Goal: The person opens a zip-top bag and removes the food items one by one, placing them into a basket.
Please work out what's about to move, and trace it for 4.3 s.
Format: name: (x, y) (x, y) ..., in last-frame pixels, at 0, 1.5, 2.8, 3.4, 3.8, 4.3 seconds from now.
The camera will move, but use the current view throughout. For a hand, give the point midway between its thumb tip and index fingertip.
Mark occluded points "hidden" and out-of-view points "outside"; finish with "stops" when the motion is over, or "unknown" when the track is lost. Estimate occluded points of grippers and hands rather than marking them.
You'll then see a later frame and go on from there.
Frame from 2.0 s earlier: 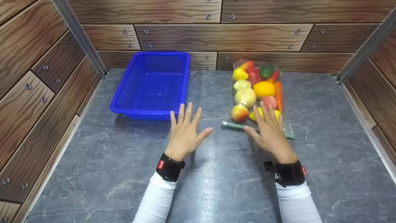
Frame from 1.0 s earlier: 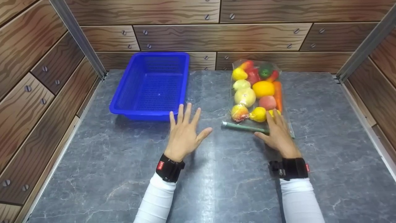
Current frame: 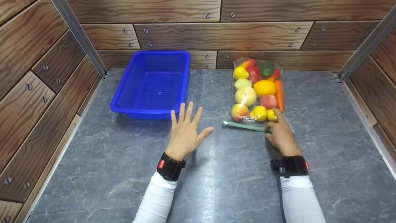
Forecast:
clear zip-top bag of produce: (258, 97) (255, 96) (237, 106) (240, 112) (242, 116) (241, 116)
red-yellow peach: (240, 112) (230, 106) (221, 113) (229, 120) hidden hidden
round yellow lemon: (259, 113) (245, 113) (240, 116) (246, 128) hidden hidden
small yellow pear-shaped fruit: (272, 115) (260, 115) (256, 111) (261, 126) (265, 138) (264, 140)
right hand: (270, 137) (274, 128) (272, 119) (239, 128) (226, 131) (228, 131)

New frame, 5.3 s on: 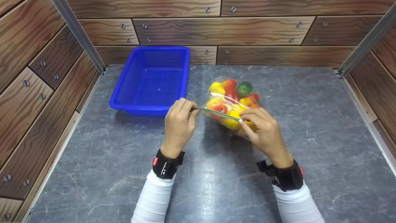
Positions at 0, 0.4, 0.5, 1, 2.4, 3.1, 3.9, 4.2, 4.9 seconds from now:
clear zip-top bag of produce: (231, 105) (231, 106) (231, 106) (231, 105) (234, 110) (234, 114) (231, 114) (233, 114) (235, 114)
red-yellow peach: (217, 109) (214, 106) (213, 106) (209, 104) (212, 126) (213, 137) (212, 133) (215, 138) (222, 130)
round yellow lemon: (233, 120) (234, 116) (233, 115) (231, 112) (233, 126) (233, 134) (228, 133) (232, 129) (238, 137)
small yellow pear-shaped fruit: (252, 127) (247, 124) (247, 122) (250, 115) (251, 116) (248, 125) (243, 125) (238, 113) (240, 113)
left hand: (204, 112) (200, 110) (199, 110) (196, 109) (216, 131) (214, 127) (218, 119) (219, 132) (212, 118)
right hand: (245, 123) (252, 121) (255, 122) (270, 123) (275, 123) (272, 128) (257, 120) (263, 111) (257, 139)

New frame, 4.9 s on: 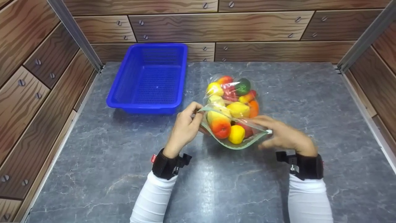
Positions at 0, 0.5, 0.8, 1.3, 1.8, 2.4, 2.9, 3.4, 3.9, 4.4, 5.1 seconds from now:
clear zip-top bag of produce: (233, 111) (230, 104) (229, 102) (228, 107) (228, 107) (229, 107) (228, 108) stops
red-yellow peach: (221, 128) (212, 117) (213, 116) (208, 125) (205, 128) (212, 129) (211, 130) (208, 133) (211, 133) (212, 127) (184, 87)
round yellow lemon: (236, 134) (231, 114) (232, 112) (227, 125) stops
small yellow pear-shaped fruit: (238, 110) (233, 98) (232, 95) (232, 108) (227, 107) stops
left hand: (210, 116) (201, 110) (199, 111) (197, 115) (200, 116) (222, 127) (223, 130) (217, 137) (220, 137) (222, 131) (190, 92)
right hand: (256, 136) (262, 115) (265, 111) (256, 121) (254, 118) (257, 117) (256, 121) stops

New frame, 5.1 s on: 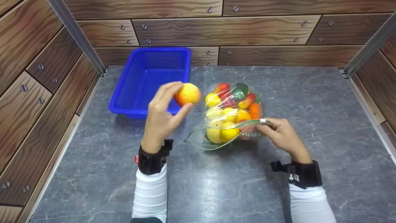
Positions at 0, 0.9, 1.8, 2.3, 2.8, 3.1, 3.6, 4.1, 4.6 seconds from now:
red-yellow peach: (188, 95) (168, 93) (168, 105) (150, 107) stops
left hand: (194, 99) (178, 94) (181, 103) (215, 124) (229, 141) (233, 137) (238, 137) (239, 139) (239, 134)

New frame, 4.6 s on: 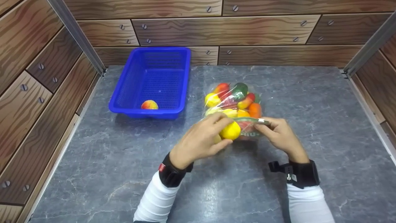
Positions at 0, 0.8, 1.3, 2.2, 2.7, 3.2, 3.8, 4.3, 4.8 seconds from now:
round yellow lemon: (231, 130) (172, 90) (168, 96) (175, 85) stops
small yellow pear-shaped fruit: (230, 114) (230, 114) (230, 114) (230, 114) (230, 114) (230, 114) (230, 114) (230, 115) (228, 123)
left hand: (238, 134) (181, 94) (177, 100) (192, 105) (231, 136) (232, 141) (232, 125) (239, 122) (242, 126)

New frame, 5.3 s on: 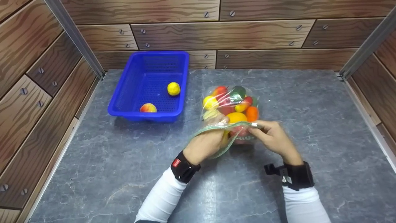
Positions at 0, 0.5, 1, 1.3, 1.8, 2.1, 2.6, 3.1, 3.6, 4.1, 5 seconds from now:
small yellow pear-shaped fruit: (224, 134) (223, 138) (222, 140) (221, 134) (189, 106) (175, 101) (170, 102) (171, 103) (170, 100) stops
left hand: (239, 130) (230, 143) (230, 146) (231, 138) (199, 108) (184, 103) (177, 105) (179, 108) (198, 114) (229, 145) (237, 131)

